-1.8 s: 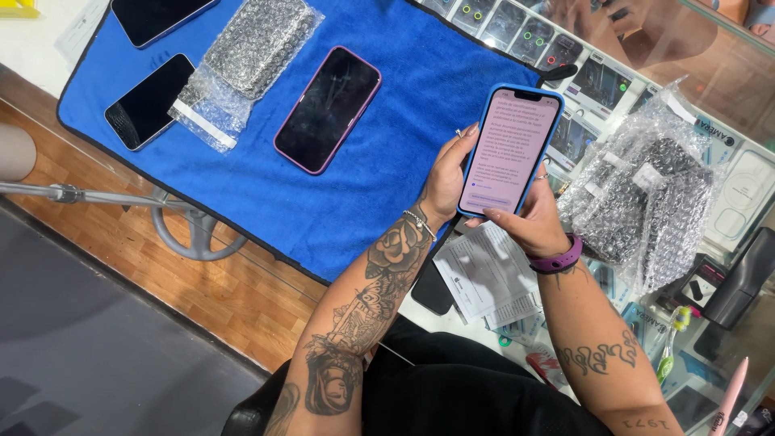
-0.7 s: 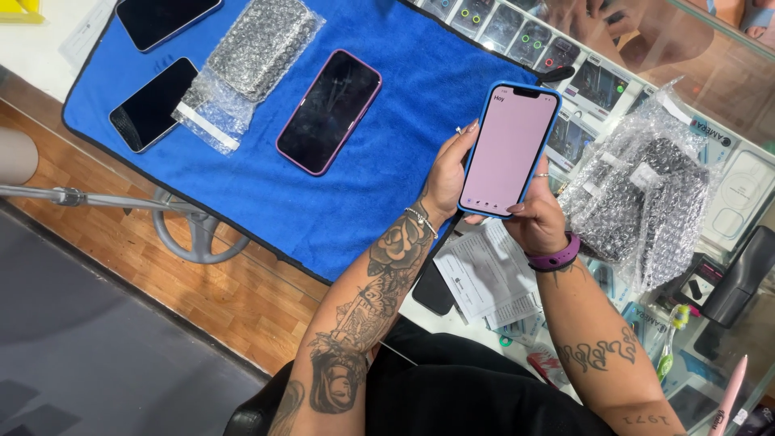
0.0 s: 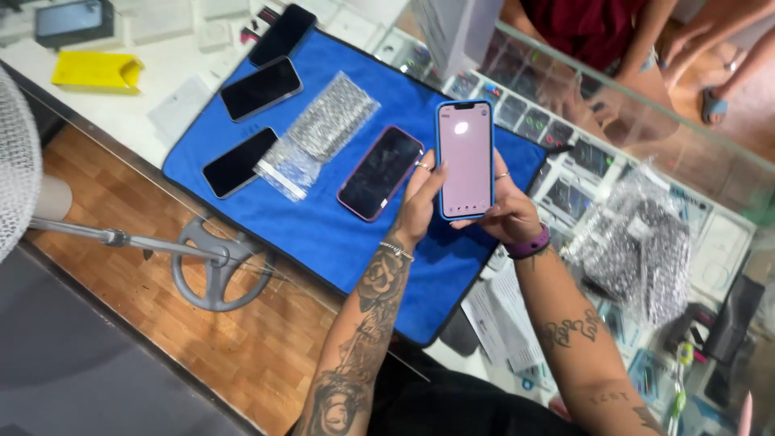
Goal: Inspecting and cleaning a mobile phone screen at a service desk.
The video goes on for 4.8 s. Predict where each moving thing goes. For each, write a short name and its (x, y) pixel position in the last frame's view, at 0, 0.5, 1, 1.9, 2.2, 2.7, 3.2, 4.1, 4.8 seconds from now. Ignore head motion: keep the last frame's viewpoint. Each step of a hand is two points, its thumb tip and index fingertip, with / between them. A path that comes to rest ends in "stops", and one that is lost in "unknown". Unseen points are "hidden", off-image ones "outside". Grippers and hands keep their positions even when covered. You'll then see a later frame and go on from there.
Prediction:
smartphone in blue case: (465, 160) (387, 91) (385, 102) (384, 110) (383, 108) (384, 113) stops
left hand: (448, 162)/(456, 143) (414, 137)/(347, 79) (412, 142)/(345, 89) (414, 152)/(345, 91) (412, 150)/(343, 91) (409, 155)/(358, 100) (379, 154)/(363, 111) (383, 151)/(371, 109) (384, 148)/(372, 107)
right hand: (489, 213)/(484, 138) (419, 141)/(402, 72) (426, 142)/(397, 78) (415, 138)/(393, 81) (418, 148)/(391, 91) (419, 147)/(389, 90) (397, 160)/(378, 89) (403, 146)/(389, 101) (410, 140)/(390, 105)

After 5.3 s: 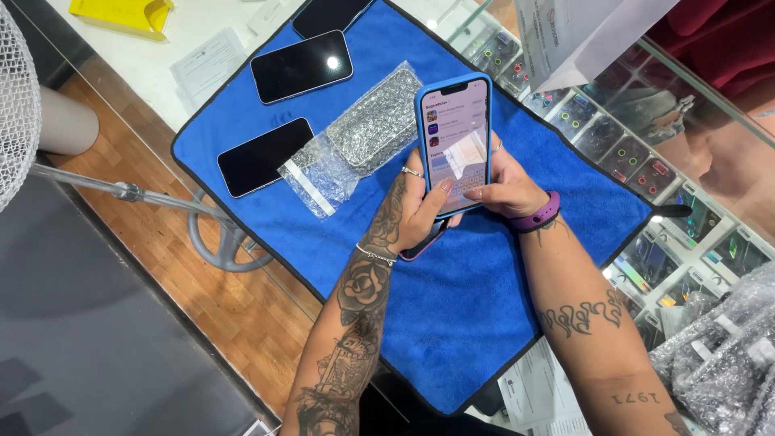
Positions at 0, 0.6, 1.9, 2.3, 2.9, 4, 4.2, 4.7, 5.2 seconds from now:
smartphone in blue case: (455, 145) (459, 145) (467, 137) (461, 146) (468, 142) (426, 171) (425, 173) (442, 156) (443, 154)
left hand: (446, 181)/(437, 133) (451, 198)/(440, 135) unknown
right hand: (466, 194)/(459, 118) (466, 186)/(463, 125) (499, 167)/(465, 110) (499, 173)/(465, 119) (503, 171)/(469, 118) (465, 204)/(429, 128) (457, 228)/(428, 148) (492, 204)/(447, 124) (469, 178)/(441, 125)

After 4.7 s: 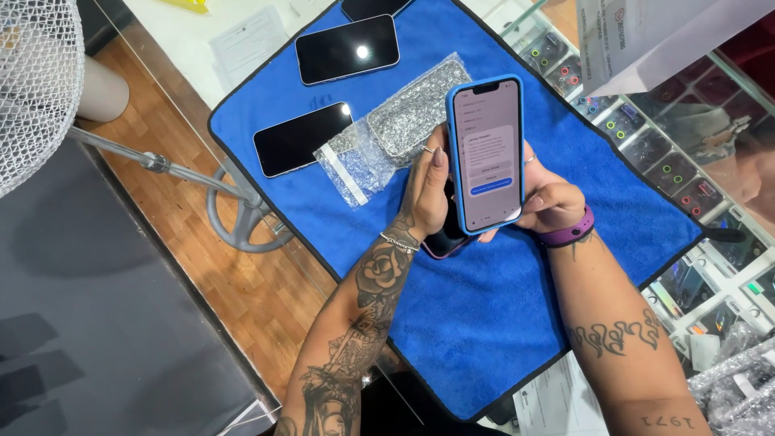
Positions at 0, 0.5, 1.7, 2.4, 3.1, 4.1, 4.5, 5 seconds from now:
left hand: (444, 148)/(462, 108) (455, 155)/(470, 117) (451, 155)/(472, 123) (456, 150)/(480, 132) (460, 162)/(470, 161) (482, 179)/(475, 167) (484, 178)/(477, 168) (488, 179)/(477, 165)
right hand: (534, 210)/(495, 121) (513, 180)/(489, 122) (518, 222)/(493, 134) (537, 214)/(497, 127) (524, 186)/(491, 129) (537, 175)/(498, 149) (558, 183)/(499, 151) (558, 186)/(500, 159)

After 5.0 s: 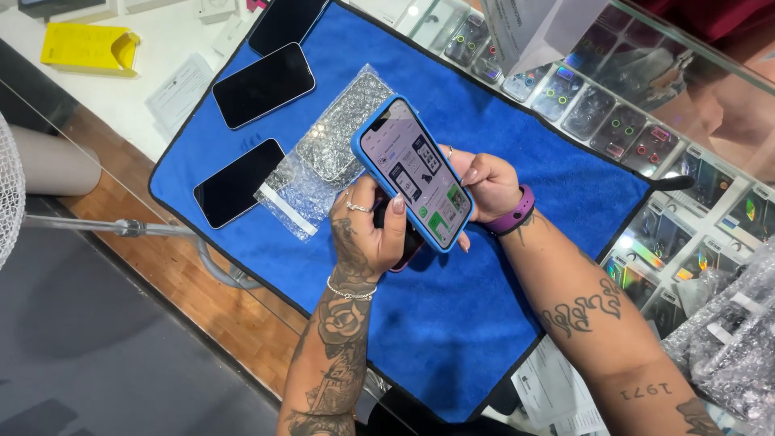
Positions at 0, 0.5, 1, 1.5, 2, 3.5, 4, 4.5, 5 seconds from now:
smartphone in blue case: (413, 173) (413, 174) (413, 176) (412, 175) (414, 178) (419, 167) (424, 166) (421, 160) (413, 158)
left hand: (402, 198)/(394, 183) (402, 198)/(393, 186) (395, 199)/(393, 183) (393, 200)/(392, 181) (402, 205)/(392, 184) (410, 199)/(395, 180) (410, 199)/(394, 181) (409, 200)/(401, 167) (412, 221)/(384, 142)
right hand: (479, 185)/(415, 171) (474, 183)/(416, 167) (473, 200)/(416, 169) (484, 202)/(412, 142) (477, 199)/(395, 125) (462, 139)/(406, 154) (495, 116)/(416, 154) (470, 157)/(427, 142) (443, 205)/(420, 126)

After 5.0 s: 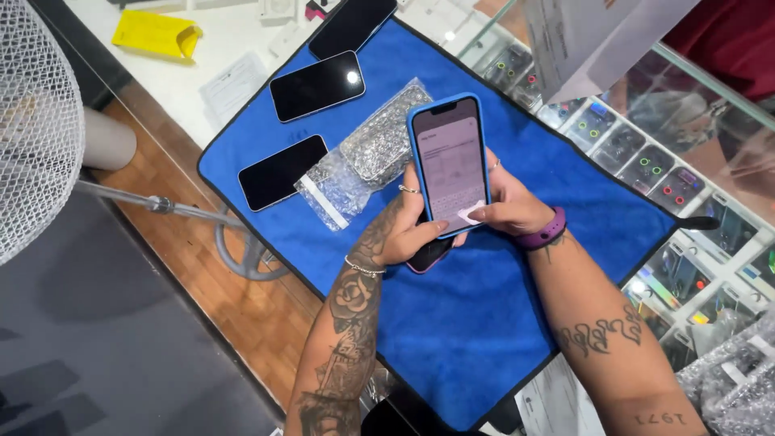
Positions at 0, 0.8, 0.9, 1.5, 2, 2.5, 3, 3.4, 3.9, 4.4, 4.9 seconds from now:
left hand: (444, 224)/(427, 148) (451, 229)/(424, 147) (450, 229)/(424, 145) (453, 231)/(429, 146) (458, 230)/(429, 146) (462, 231)/(430, 148) (475, 257)/(423, 154) (473, 266)/(422, 153) stops
right hand: (472, 213)/(459, 139) (462, 214)/(455, 148) (471, 214)/(460, 147) (480, 222)/(454, 139) (484, 219)/(457, 139) (465, 202)/(457, 149) (460, 201)/(457, 157) (471, 203)/(460, 156) (474, 200)/(459, 151) (475, 197)/(459, 151) (485, 198)/(453, 152)

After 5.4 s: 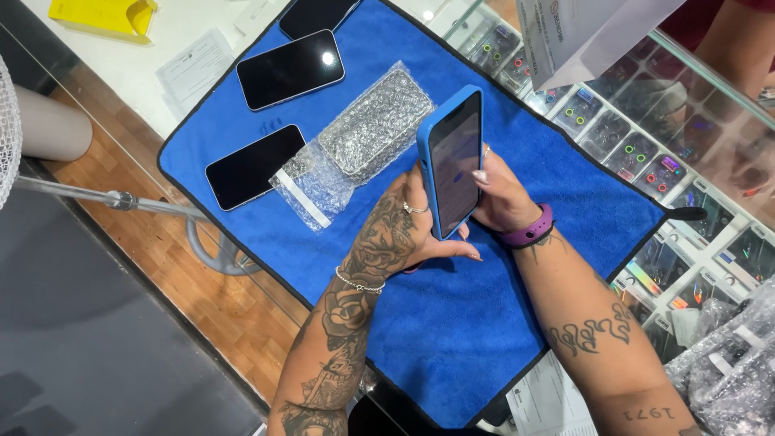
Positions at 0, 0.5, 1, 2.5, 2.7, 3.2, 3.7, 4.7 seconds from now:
smartphone in blue case: (451, 162) (446, 159) (446, 158) (492, 197) (540, 238) (630, 300) (659, 307) (572, 253)
left hand: (460, 262)/(417, 153) (495, 249)/(406, 143) (470, 264)/(409, 144) (500, 317)/(483, 166) (520, 351)/(529, 197) (588, 278)/(635, 294) (641, 297)/(688, 319) (577, 305)/(586, 209)
right hand: (472, 173)/(444, 156) (492, 185)/(443, 149) (496, 185)/(441, 138) (523, 206)/(496, 154) (573, 248)/(553, 197) (659, 330)/(655, 273) (679, 323)/(674, 272) (603, 275)/(592, 246)

